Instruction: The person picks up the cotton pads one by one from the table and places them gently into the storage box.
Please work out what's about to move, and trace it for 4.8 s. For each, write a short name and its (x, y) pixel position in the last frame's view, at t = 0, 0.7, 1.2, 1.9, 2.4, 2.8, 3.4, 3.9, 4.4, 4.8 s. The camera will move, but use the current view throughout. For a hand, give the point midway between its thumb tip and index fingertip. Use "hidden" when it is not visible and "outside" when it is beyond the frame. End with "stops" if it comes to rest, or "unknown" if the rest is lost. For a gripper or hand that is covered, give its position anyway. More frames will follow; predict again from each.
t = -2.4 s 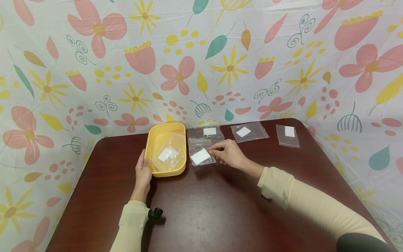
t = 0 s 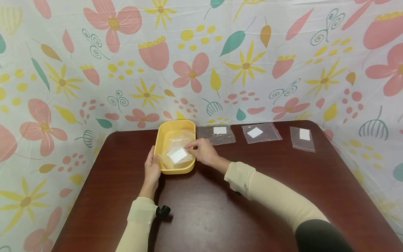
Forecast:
right hand: (192, 150) (191, 151) (195, 150) (242, 143) (291, 146) (307, 146) (307, 143) stops

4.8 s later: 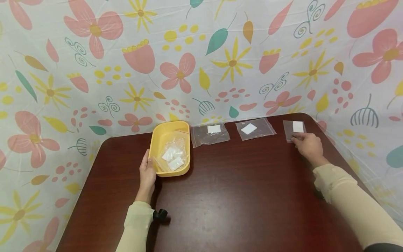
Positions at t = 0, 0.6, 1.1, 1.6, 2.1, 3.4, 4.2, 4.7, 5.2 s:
clear bag with white cotton pad: (294, 130) (290, 130) (290, 130) (292, 131) (294, 129) (288, 122) (244, 127) (213, 129) (184, 138)
right hand: (299, 136) (299, 138) (299, 138) (301, 137) (307, 130) (303, 123) (257, 125) (226, 129) (197, 136)

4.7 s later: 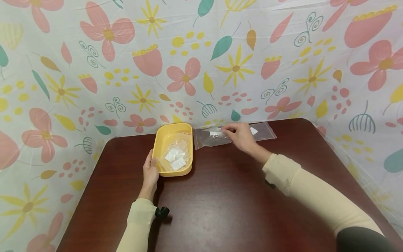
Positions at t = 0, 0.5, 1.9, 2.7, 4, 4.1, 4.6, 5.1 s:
clear bag with white cotton pad: (215, 131) (188, 139) (169, 152) (168, 155) (173, 154) stops
right hand: (228, 131) (200, 137) (178, 155) (176, 158) (241, 135) (248, 133) (260, 132) (258, 134)

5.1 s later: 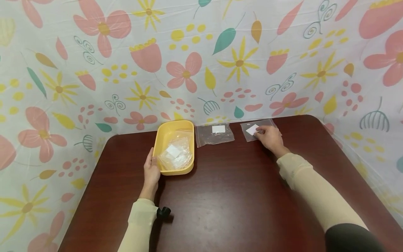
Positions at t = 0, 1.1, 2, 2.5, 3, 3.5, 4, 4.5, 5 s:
clear bag with white cotton pad: (256, 129) (256, 129) (257, 129) (256, 125) (255, 116) (254, 116) (243, 121) (217, 130) (187, 139)
right hand: (262, 131) (262, 133) (264, 131) (264, 125) (264, 117) (262, 117) (253, 122) (228, 130) (198, 141)

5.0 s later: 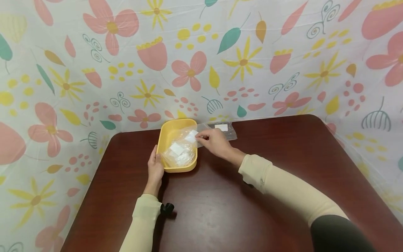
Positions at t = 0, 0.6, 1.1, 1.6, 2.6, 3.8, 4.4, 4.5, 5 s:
clear bag with white cotton pad: (191, 137) (176, 140) (175, 143) (174, 151) (173, 154) (177, 153) stops
right hand: (202, 139) (186, 141) (184, 145) (182, 153) (180, 156) (218, 134) (234, 131) stops

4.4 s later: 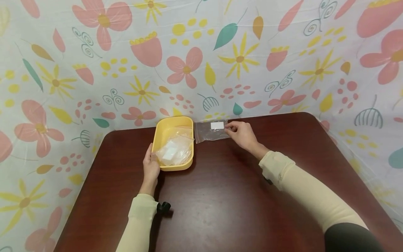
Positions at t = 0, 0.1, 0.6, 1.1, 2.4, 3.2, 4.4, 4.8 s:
clear bag with white cotton pad: (213, 130) (213, 130) (213, 130) (211, 129) (211, 129) (213, 128) (217, 118) (215, 119)
right hand: (231, 129) (231, 129) (228, 129) (227, 133) (227, 135) (232, 126) (238, 112) (236, 113)

